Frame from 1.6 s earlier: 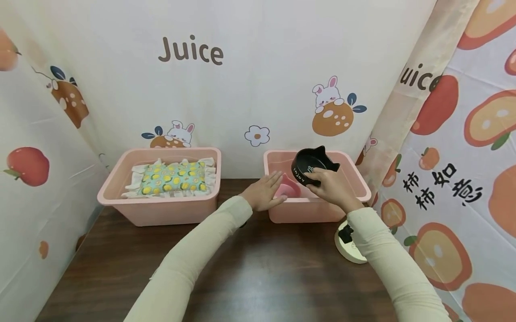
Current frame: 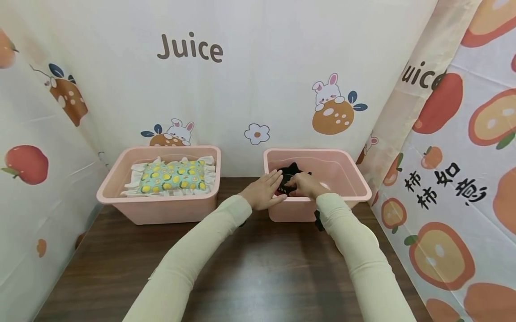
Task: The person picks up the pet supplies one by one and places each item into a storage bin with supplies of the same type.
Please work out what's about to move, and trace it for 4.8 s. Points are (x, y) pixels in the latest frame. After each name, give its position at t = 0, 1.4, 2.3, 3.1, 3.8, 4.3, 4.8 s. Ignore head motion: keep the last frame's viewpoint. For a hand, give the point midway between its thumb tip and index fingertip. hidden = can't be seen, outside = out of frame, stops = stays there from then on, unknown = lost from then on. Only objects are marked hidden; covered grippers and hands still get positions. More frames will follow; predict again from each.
right hand: (288, 191) (289, 196) (293, 199) (293, 198) (291, 197) (297, 190) (324, 199)

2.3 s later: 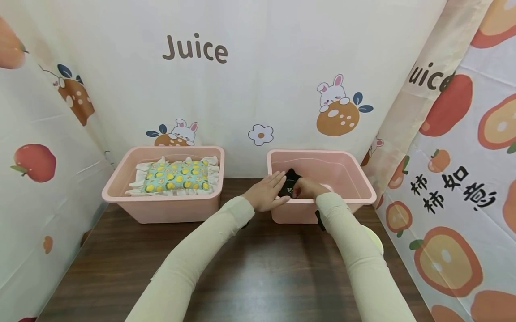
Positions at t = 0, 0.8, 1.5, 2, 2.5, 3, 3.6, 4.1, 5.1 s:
cream cat-ear pet bowl: (374, 240) (374, 240) (374, 240) (374, 240) (374, 240) (374, 240) (374, 240) (364, 246) (362, 244)
right hand: (296, 200) (297, 200) (294, 198) (300, 192) (327, 201) (352, 217) (356, 251) (352, 260) (352, 259)

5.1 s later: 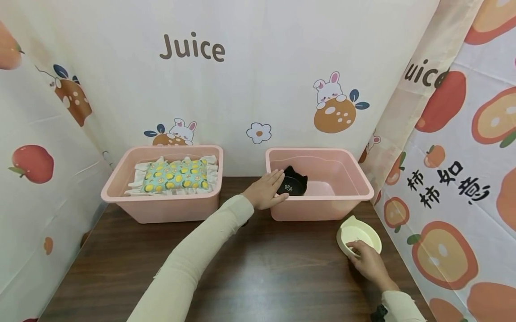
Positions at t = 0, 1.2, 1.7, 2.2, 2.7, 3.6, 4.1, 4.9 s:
cream cat-ear pet bowl: (359, 239) (357, 248) (354, 240) (352, 219) (350, 184) (335, 166) (328, 172) (321, 180)
right hand: (350, 254) (352, 266) (347, 262) (350, 242) (347, 204) (334, 176) (328, 183) (326, 186)

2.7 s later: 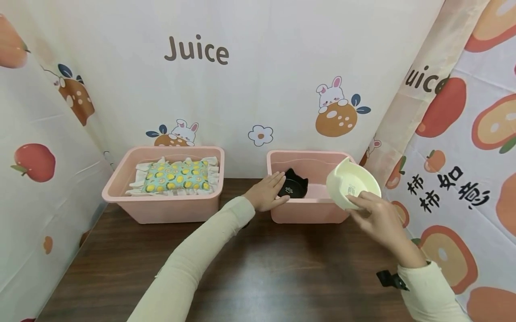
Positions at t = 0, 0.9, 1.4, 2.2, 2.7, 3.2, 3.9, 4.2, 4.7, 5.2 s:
cream cat-ear pet bowl: (353, 186) (336, 169) (329, 175) (322, 184) (320, 187) stops
right hand: (348, 206) (335, 179) (329, 186) (327, 189) (325, 195) (325, 195) (320, 195) (319, 195) stops

